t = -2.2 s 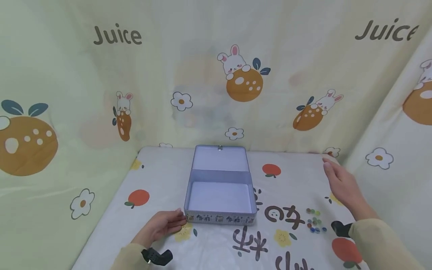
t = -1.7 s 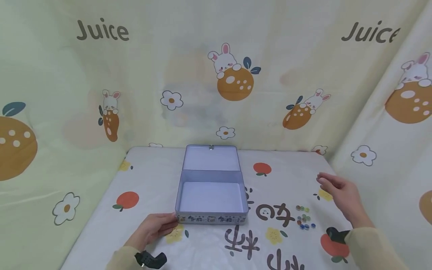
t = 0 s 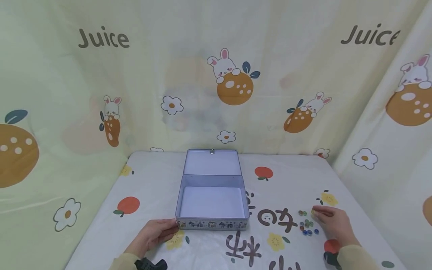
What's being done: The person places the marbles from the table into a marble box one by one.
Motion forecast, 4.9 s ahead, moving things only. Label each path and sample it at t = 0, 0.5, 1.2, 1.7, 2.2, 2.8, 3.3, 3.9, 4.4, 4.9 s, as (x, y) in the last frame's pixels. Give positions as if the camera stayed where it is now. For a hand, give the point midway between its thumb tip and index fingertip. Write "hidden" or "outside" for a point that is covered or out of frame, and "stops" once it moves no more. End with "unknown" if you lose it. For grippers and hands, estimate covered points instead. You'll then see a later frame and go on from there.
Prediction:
yellow-green glass marble: (313, 212) (291, 197) (229, 186) (219, 204) stops
green glass marble: (304, 214) (304, 214) (304, 214) (304, 214) (304, 214) (304, 214) (304, 214) (305, 213) (306, 213) (289, 195)
right hand: (317, 208) (295, 193) (237, 182) (238, 180) (253, 178) (314, 196) (313, 204) (308, 209) (309, 207) (294, 191)

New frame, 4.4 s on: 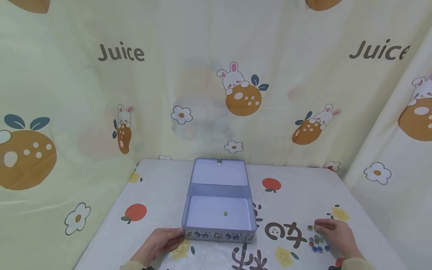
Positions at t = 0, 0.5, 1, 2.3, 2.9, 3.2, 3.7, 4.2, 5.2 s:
green glass marble: (315, 227) (297, 208) (255, 196) (215, 220) stops
dark brown glass marble: (310, 227) (310, 227) (310, 227) (310, 227) (310, 227) (310, 227) (310, 227) (309, 227) (260, 198)
right hand: (318, 221) (302, 203) (264, 191) (253, 190) (300, 199) (320, 206) (312, 220) (312, 222) (268, 192)

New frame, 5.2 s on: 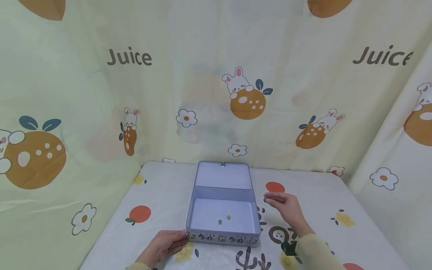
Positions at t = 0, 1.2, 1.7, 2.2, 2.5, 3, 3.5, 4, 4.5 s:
dark brown glass marble: (265, 200) (227, 217) stops
blue glass marble: (331, 254) (331, 254) (331, 254) (331, 254) (331, 254) (331, 254) (331, 252) (321, 233) (278, 206)
right hand: (272, 195) (254, 192) (291, 195) (337, 218) (333, 240) (330, 248) (331, 247) (323, 228) (283, 201)

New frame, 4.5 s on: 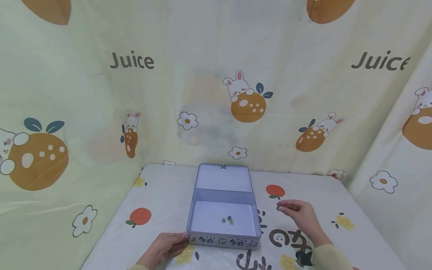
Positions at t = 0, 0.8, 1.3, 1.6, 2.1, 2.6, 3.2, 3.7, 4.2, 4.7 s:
blue glass marble: (279, 208) (238, 197) (228, 222) stops
green glass marble: (326, 248) (326, 248) (326, 248) (326, 248) (326, 248) (326, 248) (325, 247) (326, 245) (318, 224) (279, 208)
right hand: (283, 203) (246, 194) (248, 194) (253, 194) (300, 203) (326, 228) (326, 243) (328, 242) (322, 219) (286, 204)

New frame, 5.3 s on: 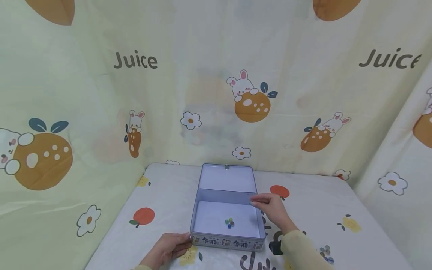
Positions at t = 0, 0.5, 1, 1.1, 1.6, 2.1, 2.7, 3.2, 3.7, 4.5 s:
green glass marble: (252, 202) (229, 229) stops
teal green glass marble: (327, 248) (327, 248) (327, 248) (327, 248) (327, 248) (327, 248) (327, 248) (327, 245) (321, 236) (277, 208)
right hand: (258, 198) (254, 199) (258, 198) (261, 199) (301, 206) (323, 223) (329, 241) (329, 241) (324, 230) (282, 203)

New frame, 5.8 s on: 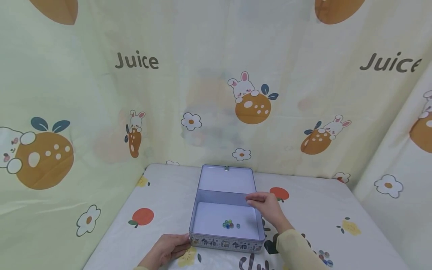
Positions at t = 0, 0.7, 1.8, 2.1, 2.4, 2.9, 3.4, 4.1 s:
amber glass marble: (327, 255) (327, 255) (327, 255) (326, 255) (326, 253) (314, 223) (265, 199) (240, 224)
right hand: (253, 197) (275, 199) (329, 247) (328, 249) (329, 247) (318, 218) (272, 195) (256, 193)

